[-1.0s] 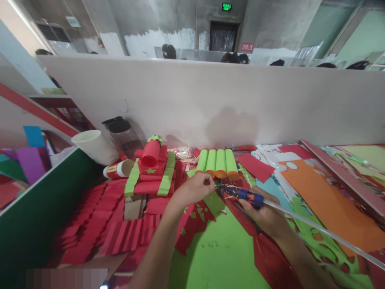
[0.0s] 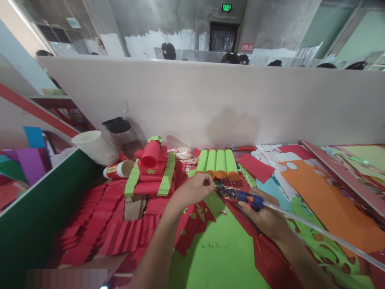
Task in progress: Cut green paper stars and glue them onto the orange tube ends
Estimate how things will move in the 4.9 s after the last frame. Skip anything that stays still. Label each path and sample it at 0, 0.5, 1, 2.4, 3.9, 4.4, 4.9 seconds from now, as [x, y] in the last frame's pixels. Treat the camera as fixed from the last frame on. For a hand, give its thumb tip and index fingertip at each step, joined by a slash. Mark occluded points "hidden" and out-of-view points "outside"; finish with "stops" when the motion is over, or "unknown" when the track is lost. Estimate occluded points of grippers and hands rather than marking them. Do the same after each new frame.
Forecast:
blue hot glue gun: [244, 197] [243, 196] [252, 190] [264, 177] hidden hidden hidden
small green paper star: [216, 187] [216, 187] [215, 186] [198, 180] [198, 175] [198, 176] [198, 179]
left hand: [214, 187]/[213, 191] [214, 186]/[213, 191] [212, 186]/[211, 190] [200, 180]/[195, 184] [199, 176]/[196, 180] [202, 176]/[197, 182] [199, 178]/[194, 183]
right hand: [239, 202]/[247, 206] [240, 201]/[246, 204] [246, 195]/[244, 196] [269, 198]/[266, 196] [233, 167]/[214, 154] [239, 174]/[212, 164] [236, 178]/[208, 172]

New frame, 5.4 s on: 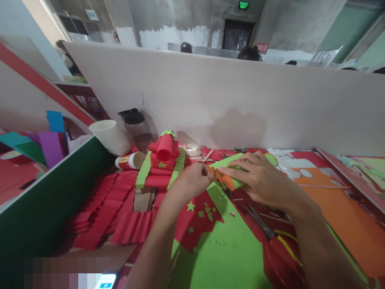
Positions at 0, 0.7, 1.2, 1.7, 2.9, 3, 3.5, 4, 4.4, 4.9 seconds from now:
row of green paper tubes with orange ends: [237, 169] [236, 171] [236, 170] [238, 159] [244, 158] [244, 157] [244, 157] [245, 157] [244, 156] [240, 157]
small green paper star: [217, 177] [218, 179] [218, 178] [241, 158] [241, 158] [245, 158] [244, 157] [244, 158] [242, 158] [239, 158]
left hand: [211, 178]/[205, 182] [217, 178]/[211, 183] [219, 174]/[214, 183] [225, 169]/[231, 160] [229, 174]/[241, 156] [231, 177]/[243, 160] [234, 178]/[244, 157] [230, 177]/[243, 163] [231, 176]/[243, 163] [228, 167]/[228, 170]
right hand: [249, 181]/[221, 172] [250, 183]/[221, 174] [248, 181]/[221, 174] [256, 168]/[246, 150] [258, 168]/[252, 150] [258, 168]/[252, 151] [258, 167]/[252, 151] [259, 167]/[253, 151] [258, 167]/[253, 152] [258, 165]/[250, 152]

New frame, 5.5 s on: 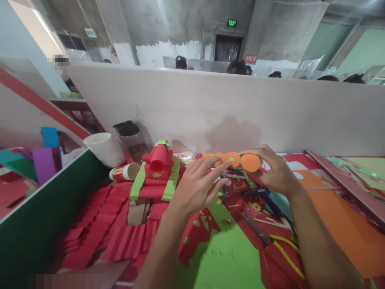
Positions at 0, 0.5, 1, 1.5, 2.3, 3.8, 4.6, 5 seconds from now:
row of green paper tubes with orange ends: [230, 161] [229, 161] [233, 158] [235, 158] [226, 164] [221, 170] [216, 171] [217, 172]
left hand: [225, 181]/[227, 168] [224, 180]/[228, 172] [211, 170]/[209, 173] [209, 169]/[202, 177] unknown
right hand: [247, 167]/[241, 155] [247, 168]/[240, 157] [250, 165]/[246, 154] [250, 166]/[247, 156] [248, 174]/[242, 165] [243, 173]/[235, 160] [239, 176]/[226, 168] [246, 174]/[231, 165]

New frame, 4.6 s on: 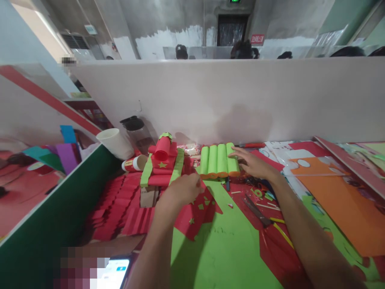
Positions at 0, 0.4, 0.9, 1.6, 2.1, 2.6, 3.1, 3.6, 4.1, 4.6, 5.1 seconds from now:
small green paper star: [192, 221] [192, 221] [194, 222] [236, 184] [231, 181] [229, 172] [228, 166] [227, 161] [227, 161] [224, 165] hidden
left hand: [200, 190]/[198, 189] [189, 230]/[191, 221] [194, 224]/[196, 223] [237, 182]/[240, 187] [231, 178]/[235, 183] [226, 171]/[232, 174] [225, 165]/[228, 170] [228, 163]/[226, 166] [229, 164]/[226, 167] [224, 165]/[222, 169] [221, 176]/[219, 180]
right hand: [240, 165]/[228, 157] [247, 163]/[233, 154] [247, 159]/[234, 151] [243, 176]/[229, 162] [237, 180]/[223, 162] [230, 170]/[220, 159] [229, 166]/[223, 156] [231, 161]/[226, 151] [230, 161]/[226, 151] [229, 164]/[223, 155] [228, 167]/[221, 161]

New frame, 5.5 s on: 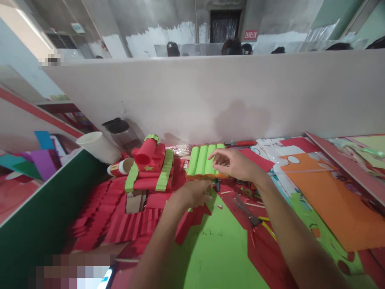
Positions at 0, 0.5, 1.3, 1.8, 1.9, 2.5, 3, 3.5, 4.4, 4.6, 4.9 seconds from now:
small green paper star: hidden hidden [197, 183] [209, 176] [210, 172] [211, 168] [211, 167] [210, 171] [209, 168] stops
left hand: [210, 199]/[211, 196] [208, 198]/[208, 200] [195, 190]/[194, 189] [201, 179]/[200, 180] [205, 177]/[204, 178] [211, 172]/[212, 171] [209, 167]/[209, 168] [208, 168]/[209, 170] [207, 168]/[208, 173] [204, 168]/[206, 172] [204, 169]/[205, 173]

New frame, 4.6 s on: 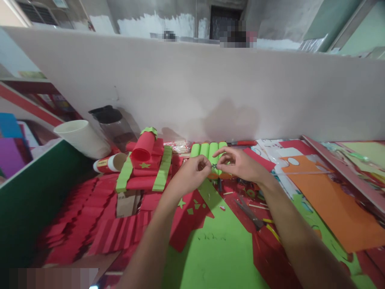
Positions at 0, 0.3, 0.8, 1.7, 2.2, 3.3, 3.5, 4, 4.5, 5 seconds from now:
blue hot glue gun: hidden hidden hidden [254, 181] [276, 160] [250, 162] [246, 164] [243, 166] [243, 166] [248, 163]
small green paper star: [214, 166] [213, 167] [213, 171] [207, 184] [210, 179] [211, 167] stops
left hand: [211, 167]/[211, 171] [210, 168]/[210, 172] [210, 171]/[210, 177] [202, 185]/[199, 187] [207, 179]/[203, 182] [208, 168]/[208, 172] stops
right hand: [218, 168]/[213, 159] [216, 167]/[212, 159] [218, 171]/[213, 164] [259, 193]/[271, 193] [276, 177]/[274, 176] [244, 169]/[246, 172] [241, 171]/[243, 171] [238, 172]/[252, 176] [238, 172]/[251, 177] [243, 171]/[246, 171]

